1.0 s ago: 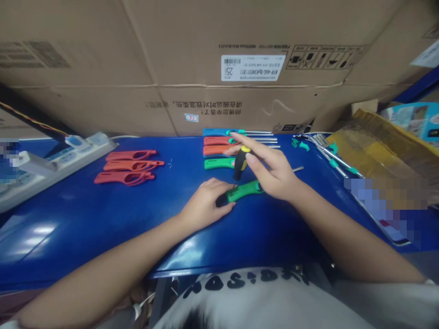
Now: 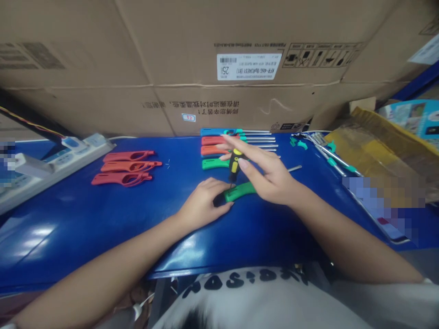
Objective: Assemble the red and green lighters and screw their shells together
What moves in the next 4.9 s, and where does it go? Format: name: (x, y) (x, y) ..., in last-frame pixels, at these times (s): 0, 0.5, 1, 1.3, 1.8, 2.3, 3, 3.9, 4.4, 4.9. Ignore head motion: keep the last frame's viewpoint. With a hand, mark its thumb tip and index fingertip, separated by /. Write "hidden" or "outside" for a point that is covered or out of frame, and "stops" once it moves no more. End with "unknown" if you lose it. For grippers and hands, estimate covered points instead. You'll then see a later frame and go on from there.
black and yellow screwdriver: (234, 166) (235, 175) (237, 175) (242, 172) (237, 166) (236, 170) (237, 166) (241, 171) (237, 173) (236, 175)
right hand: (240, 165)/(219, 143) (231, 180)/(220, 169) (238, 173)/(227, 160) (231, 174)/(228, 158) (243, 164)/(226, 148) (240, 168)/(222, 156) (244, 163)/(222, 151) (234, 177)/(224, 161) (236, 177)/(223, 164) (231, 180)/(224, 165)

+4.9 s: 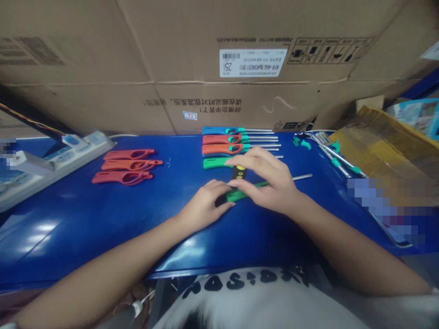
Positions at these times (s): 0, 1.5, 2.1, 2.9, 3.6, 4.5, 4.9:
green utility lighter: (243, 194) (248, 187) (247, 188) (245, 185) stops
black and yellow screwdriver: (238, 175) (235, 178) (233, 177) (312, 143) (306, 146) hidden hidden
left hand: (235, 202)/(237, 194) (236, 202)/(237, 195) (234, 202)/(238, 192) (225, 194)/(233, 180) (229, 192)/(234, 179) stops
right hand: (233, 181)/(225, 166) (232, 184)/(222, 169) (229, 185)/(221, 171) (299, 145)/(302, 141) (299, 149)/(294, 147) (302, 156)/(288, 151) (304, 157)/(288, 151)

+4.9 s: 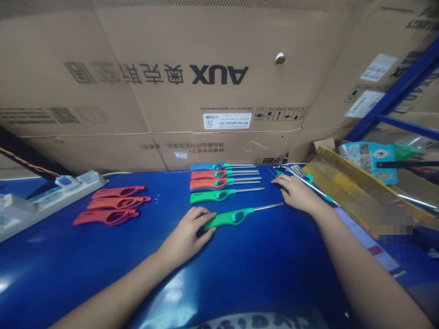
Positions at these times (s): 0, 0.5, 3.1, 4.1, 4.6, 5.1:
green utility lighter: (231, 218) (233, 220) hidden (218, 166) stops
right hand: (283, 189)/(269, 184) (283, 188)/(274, 183) (254, 191)/(252, 187) stops

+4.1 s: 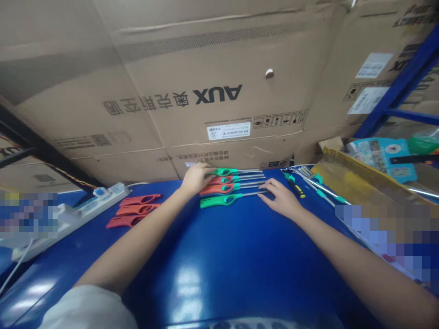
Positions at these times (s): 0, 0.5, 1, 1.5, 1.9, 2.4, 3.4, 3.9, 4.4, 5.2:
red lighter shell half: (141, 198) (141, 198) (141, 198) (141, 198) (141, 198) (141, 198) (145, 200) (151, 195) (158, 188) (237, 228)
red lighter shell half: (141, 201) (141, 201) (141, 201) (141, 201) (141, 201) (141, 201) (145, 202) (151, 197) (158, 190) (237, 232)
right hand: (260, 194)/(258, 191) (260, 194)/(258, 191) (260, 194)/(258, 190) (261, 194)/(258, 191) (261, 194)/(257, 191) (261, 194)/(258, 191) (262, 198)/(258, 195) (259, 203)/(254, 203) (255, 208)/(249, 205) (257, 234)/(259, 230)

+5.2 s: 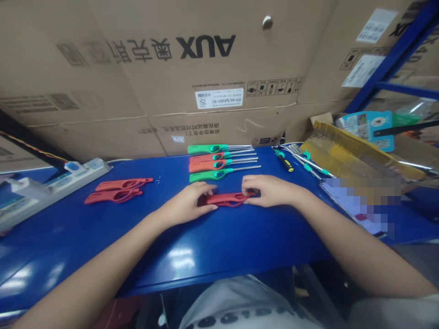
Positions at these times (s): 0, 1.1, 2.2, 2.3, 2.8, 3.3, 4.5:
red lighter shell half: (226, 197) (222, 195) (224, 190) (214, 190) stops
red lighter shell half: (226, 201) (222, 213) (226, 205) stops
left hand: (218, 208)/(220, 190) (214, 201)/(216, 185) (212, 204)/(222, 195) (214, 208)/(224, 198) (216, 211)/(224, 203) (215, 211)/(223, 205) (213, 203)/(215, 194)
right hand: (245, 202)/(248, 199) (239, 206)/(256, 206) (297, 160)/(302, 156) (298, 161)/(304, 157) (300, 157)/(306, 155) (289, 158)/(295, 158) (242, 188)/(234, 183)

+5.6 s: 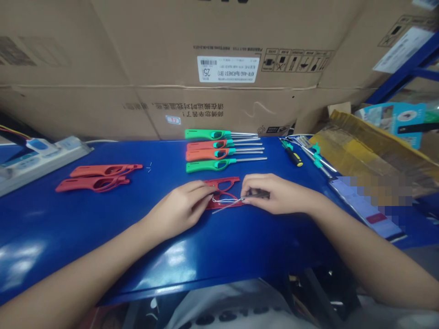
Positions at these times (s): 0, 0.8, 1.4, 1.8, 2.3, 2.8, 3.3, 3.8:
left hand: (210, 197)/(221, 191) (210, 199)/(217, 193) (212, 205)/(218, 196) (212, 207)/(219, 196) (213, 206)/(221, 195) (212, 207)/(211, 209) (219, 219)/(218, 218) (221, 221)/(217, 221)

